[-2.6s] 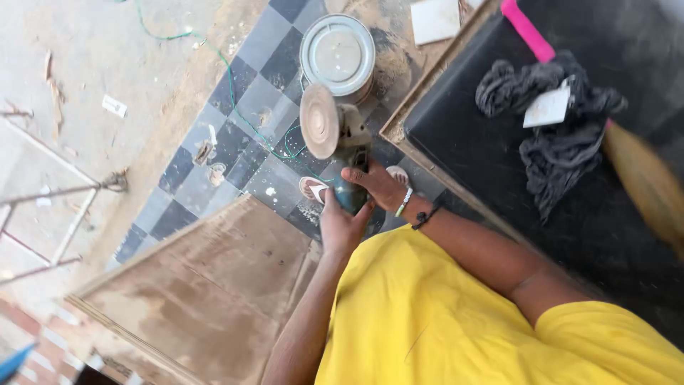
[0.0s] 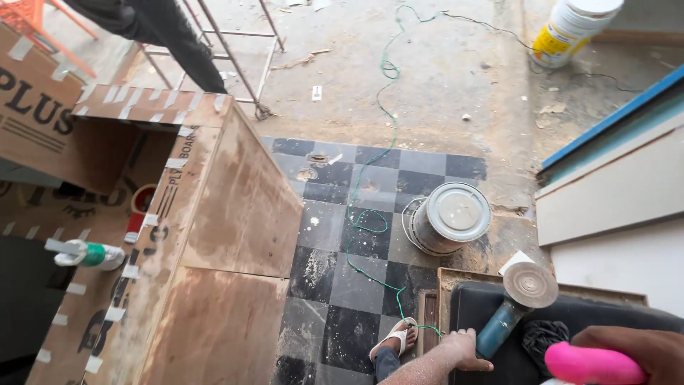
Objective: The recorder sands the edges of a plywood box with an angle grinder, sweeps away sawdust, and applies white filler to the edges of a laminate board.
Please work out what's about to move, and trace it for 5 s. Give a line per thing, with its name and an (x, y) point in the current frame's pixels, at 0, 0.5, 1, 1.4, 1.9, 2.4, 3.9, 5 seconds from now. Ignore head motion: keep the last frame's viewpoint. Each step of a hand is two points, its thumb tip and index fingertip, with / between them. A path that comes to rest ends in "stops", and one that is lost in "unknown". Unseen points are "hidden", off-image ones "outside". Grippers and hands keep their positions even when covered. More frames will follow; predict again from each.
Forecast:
blue angle grinder with sanding disc and green cord: (511, 310) (518, 288) (471, 308) (476, 243) (473, 226) (485, 216) (528, 185) hidden
grass broom with pink handle: hidden (512, 247) (322, 322) (309, 312) (344, 290) (422, 213) (406, 209) outside
left hand: (493, 371)/(468, 336) (464, 315)/(472, 331) (341, 346)/(340, 350) outside/(303, 382) (339, 360)/(336, 357) (425, 277)/(420, 278) (393, 274)/(388, 273) outside

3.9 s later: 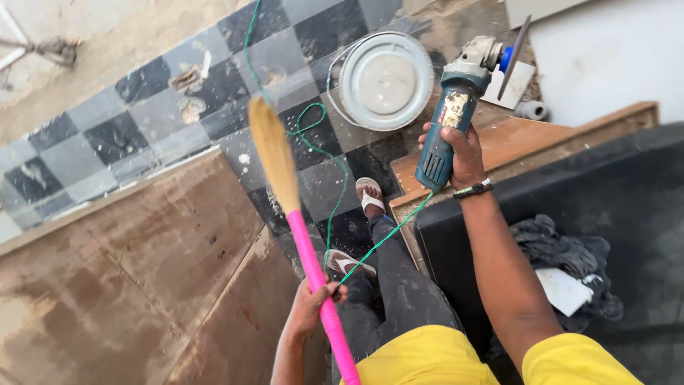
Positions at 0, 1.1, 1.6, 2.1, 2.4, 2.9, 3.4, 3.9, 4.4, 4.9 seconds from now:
grass broom with pink handle: (298, 227) outside outside outside outside outside outside outside outside outside
left hand: (332, 285)/(328, 280) outside outside outside outside outside outside outside outside outside

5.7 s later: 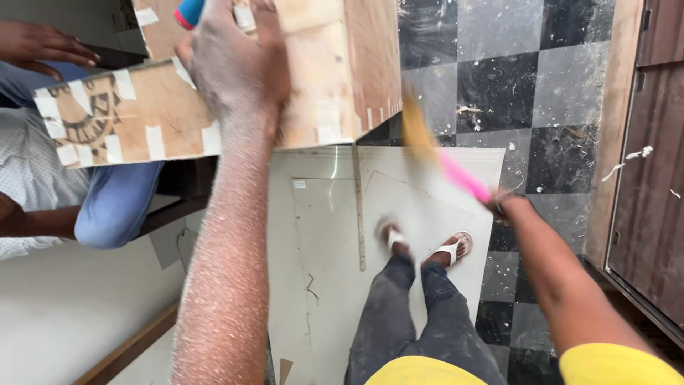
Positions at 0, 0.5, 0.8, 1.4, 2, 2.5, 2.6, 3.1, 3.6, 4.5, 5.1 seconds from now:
grass broom with pink handle: (447, 166) (463, 36) outside outside (531, 116) outside outside outside outside outside (578, 114)
left hand: outside/(244, 12) outside/(237, 12) outside/(228, 17) outside outside outside outside outside outside outside outside
right hand: (477, 157)/(485, 150) (504, 73)/(517, 53) (486, 28)/(505, 7) outside (588, 68)/(586, 67) outside outside outside outside outside outside/(583, 2)

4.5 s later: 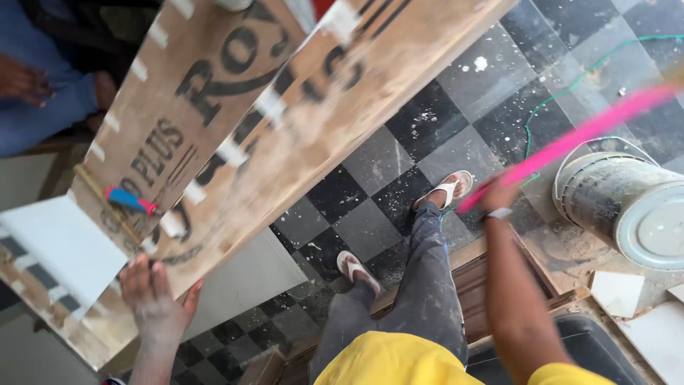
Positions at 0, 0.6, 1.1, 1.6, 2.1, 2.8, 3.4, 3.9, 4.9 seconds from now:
grass broom with pink handle: (631, 107) (259, 368) (533, 265) (561, 375) (298, 255) (324, 224) (474, 142) (333, 283) (339, 367)
left hand: (200, 282)/(155, 262) outside outside (120, 327)/(71, 298) (131, 310)/(98, 279) (264, 254)/(227, 208) (263, 211)/(227, 168) (273, 209)/(243, 162) unknown
right hand: (509, 167)/(502, 172) (317, 349)/(308, 334) (514, 250)/(505, 256) (516, 368)/(524, 356) (294, 253)/(291, 265) (317, 222)/(309, 228) (404, 178)/(416, 170) (313, 297)/(318, 289) outside/(355, 378)

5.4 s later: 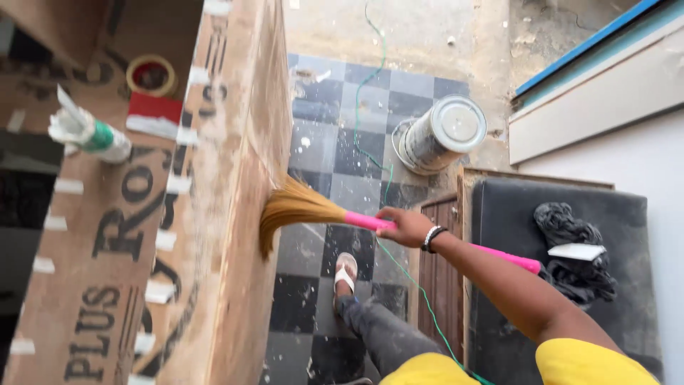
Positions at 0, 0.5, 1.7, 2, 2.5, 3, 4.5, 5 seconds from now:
grass broom with pink handle: (358, 220) (352, 236) outside outside (369, 294) (382, 259) (353, 352) (363, 345)
right hand: (378, 239)/(380, 221) (373, 258)/(366, 255) outside outside (394, 291)/(387, 277) (401, 260)/(409, 253) (375, 363)/(379, 344) (387, 349)/(386, 331)

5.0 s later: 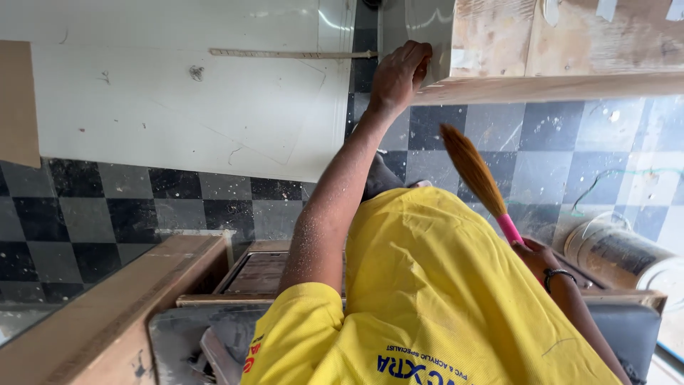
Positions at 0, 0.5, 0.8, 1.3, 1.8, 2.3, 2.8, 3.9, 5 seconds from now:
grass broom with pink handle: (503, 220) (522, 239) (515, 250) (510, 228) (503, 225) (478, 223) (445, 240) (376, 278) (377, 262)
strip of white masking tape: (460, 58) (434, 103) (470, 177) (425, 89) (417, 139) hidden hidden hidden hidden
left hand: (427, 64)/(427, 54) (419, 102)/(416, 105) (453, 163)/(444, 168) (427, 105)/(417, 83) (401, 114)/(397, 126) (382, 152)/(384, 150) (415, 87)/(414, 69) (410, 81)/(407, 75) (363, 151)/(359, 150)
right hand: (517, 245)/(519, 241) (527, 259)/(525, 259) (524, 257)/(524, 255) (517, 253)/(520, 247) (511, 245)/(511, 242) (485, 242)/(483, 241) (444, 263)/(444, 263) (369, 298)/(368, 298) (369, 282)/(366, 281)

